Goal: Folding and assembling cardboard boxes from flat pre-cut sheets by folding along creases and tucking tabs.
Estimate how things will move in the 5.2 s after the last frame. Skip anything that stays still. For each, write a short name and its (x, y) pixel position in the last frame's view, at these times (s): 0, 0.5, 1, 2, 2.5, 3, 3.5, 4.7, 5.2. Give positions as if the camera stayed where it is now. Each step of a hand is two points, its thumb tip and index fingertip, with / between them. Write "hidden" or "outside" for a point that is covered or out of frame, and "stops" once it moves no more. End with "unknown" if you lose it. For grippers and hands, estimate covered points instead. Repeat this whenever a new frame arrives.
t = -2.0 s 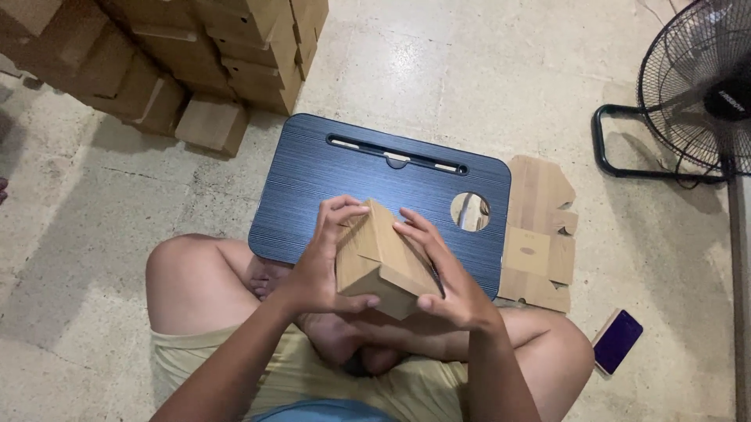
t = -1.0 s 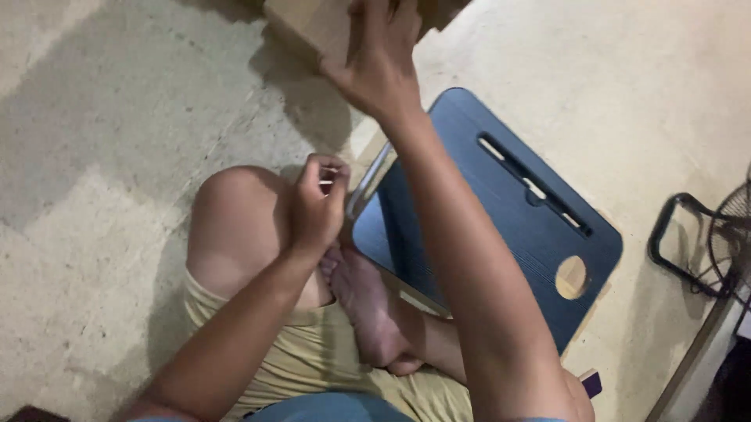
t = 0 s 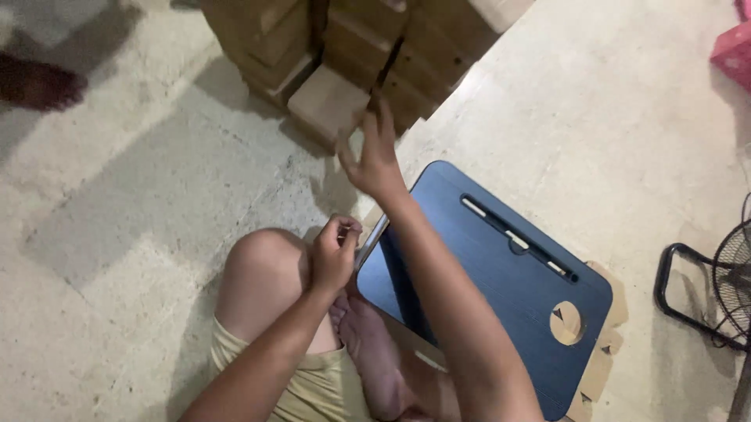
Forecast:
die-cut cardboard box sheet: (606, 340) (606, 340) (606, 340) (617, 367) (620, 370) outside (537, 319) (553, 336) (546, 325)
left hand: (354, 225)/(356, 229) (417, 287)/(409, 288) (487, 317)/(484, 315) (490, 315)/(487, 315) (489, 314)/(487, 312) (488, 313)/(485, 311) (487, 373)/(477, 357) (503, 348)/(517, 300) (490, 324)/(513, 299)
right hand: (343, 136)/(354, 117) (605, 328)/(631, 312) (567, 358)/(599, 381) (606, 387)/(617, 392) (639, 390)/(642, 397) (720, 404)/(718, 398) (489, 352)/(490, 345) (553, 340)/(576, 320) (509, 328)/(540, 313)

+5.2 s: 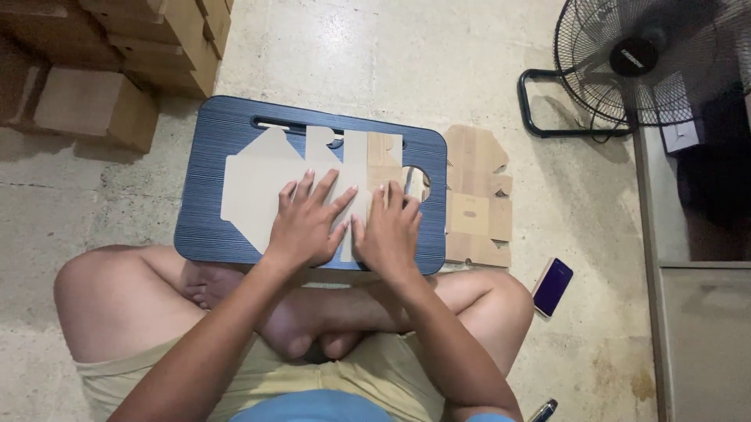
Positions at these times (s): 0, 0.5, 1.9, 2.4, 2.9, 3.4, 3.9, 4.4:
die-cut cardboard box sheet: (323, 191) (338, 202) (325, 201) (333, 205) (337, 204) (322, 199) (349, 198) (338, 192)
left hand: (343, 224)/(354, 191) (304, 210)/(301, 179) (277, 194)/(269, 173) (377, 262)/(384, 224) (323, 216)/(311, 189) (225, 167)/(223, 178) (343, 245)/(323, 206) (370, 263)/(378, 241)
right hand: (354, 217)/(380, 190) (435, 205)/(441, 169) (341, 230)/(348, 199) (484, 180)/(420, 160) (361, 252)/(359, 211) (356, 248)/(353, 205) (354, 247)/(362, 194) (370, 252)/(366, 193)

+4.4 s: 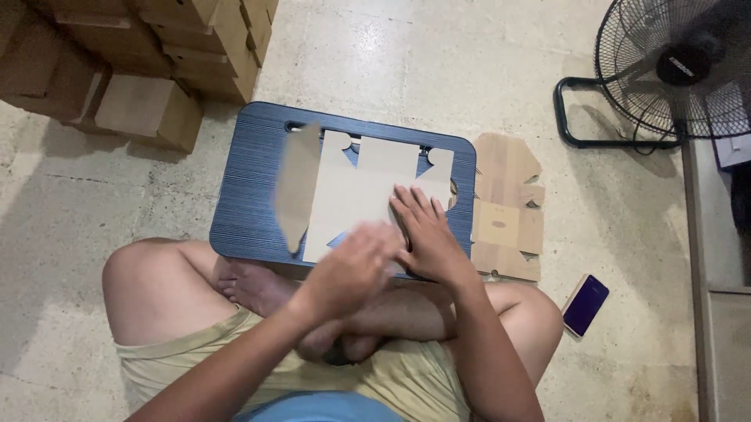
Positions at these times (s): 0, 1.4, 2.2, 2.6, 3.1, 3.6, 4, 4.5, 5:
die-cut cardboard box sheet: (364, 197) (350, 201) (350, 202) (342, 204) (347, 207) stops
left hand: (393, 269)/(401, 246) (346, 221)/(350, 193) (342, 212)/(353, 192) (302, 207)/(309, 186) (302, 207)/(307, 189) (275, 207)/(274, 195) (272, 202)/(271, 195) (269, 200)/(270, 195) (273, 205)/(269, 197)
right hand: (393, 257)/(391, 199) (373, 288)/(373, 228) (392, 231)/(387, 192) (375, 254)/(375, 202) (319, 263)/(309, 233) (331, 235)/(337, 190) (276, 262)/(264, 227) (291, 230)/(294, 185) (287, 179)/(299, 124)

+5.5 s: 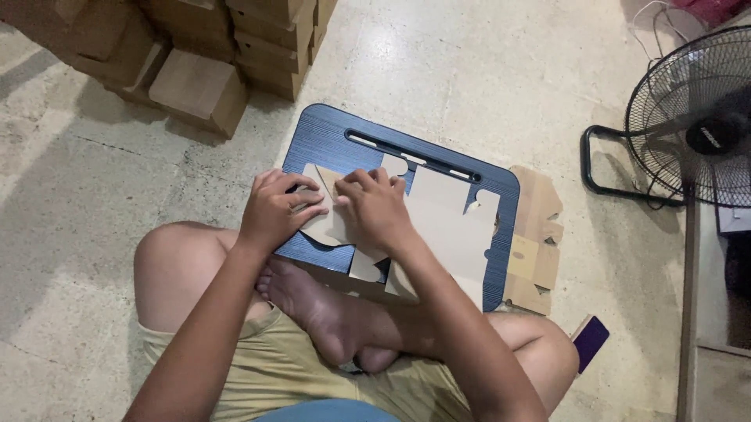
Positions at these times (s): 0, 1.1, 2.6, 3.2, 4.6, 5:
die-cut cardboard box sheet: (399, 229) (390, 225) (393, 230) (393, 228) (395, 219) (391, 212)
left hand: (324, 208)/(321, 200) (324, 207)/(321, 199) (314, 208)/(311, 200) (404, 299)/(418, 262) (424, 243)/(429, 247) (418, 241)/(424, 246)
right hand: (345, 203)/(338, 190) (396, 206)/(388, 192) (449, 251)/(452, 214) (473, 293)/(466, 286) (445, 241)/(450, 245) (444, 258)/(439, 254)

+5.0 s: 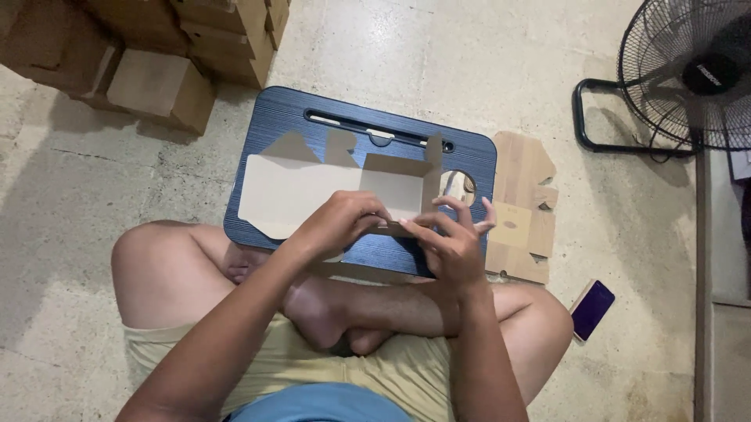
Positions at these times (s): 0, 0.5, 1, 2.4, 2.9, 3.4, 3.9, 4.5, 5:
die-cut cardboard box sheet: (350, 190) (348, 194) (351, 186) (379, 197) (361, 198) (398, 193) (400, 182) (401, 179) (396, 178)
left hand: (382, 217)/(389, 222) (308, 268)/(326, 228) (353, 228)/(355, 228) (371, 260)/(380, 240) (333, 259)/(339, 239) (332, 237)/(333, 223) (349, 216)/(342, 213) (342, 204)/(334, 205) (334, 198)/(326, 201)
right hand: (410, 232)/(402, 228) (410, 226)/(403, 227) (406, 228)/(398, 229) (437, 248)/(411, 235) (405, 231)/(404, 210) (379, 259)/(390, 228) (399, 231)/(376, 212) (404, 226)/(376, 204) (396, 224)/(372, 203)

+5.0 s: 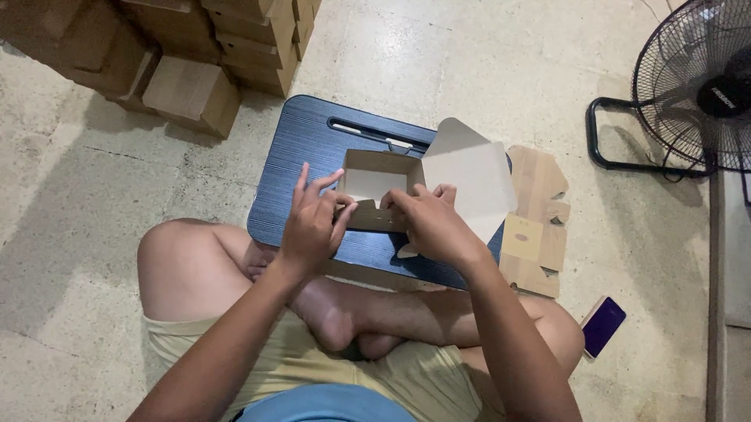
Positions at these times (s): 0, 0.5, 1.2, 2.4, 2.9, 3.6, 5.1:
die-cut cardboard box sheet: (417, 188) (416, 190) (417, 192) (415, 187) (409, 185) (388, 225) (369, 232)
left hand: (357, 204)/(348, 207) (359, 208)/(350, 209) (362, 219)/(364, 217) (368, 224)/(370, 223) (370, 209)/(346, 163) (375, 281)/(370, 173) (327, 174)/(374, 201)
right hand: (414, 233)/(391, 211) (410, 235)/(387, 216) (382, 272)/(397, 237) (385, 227)/(391, 228) (456, 225)/(446, 224) (450, 233)/(442, 216) (380, 282)/(400, 240)

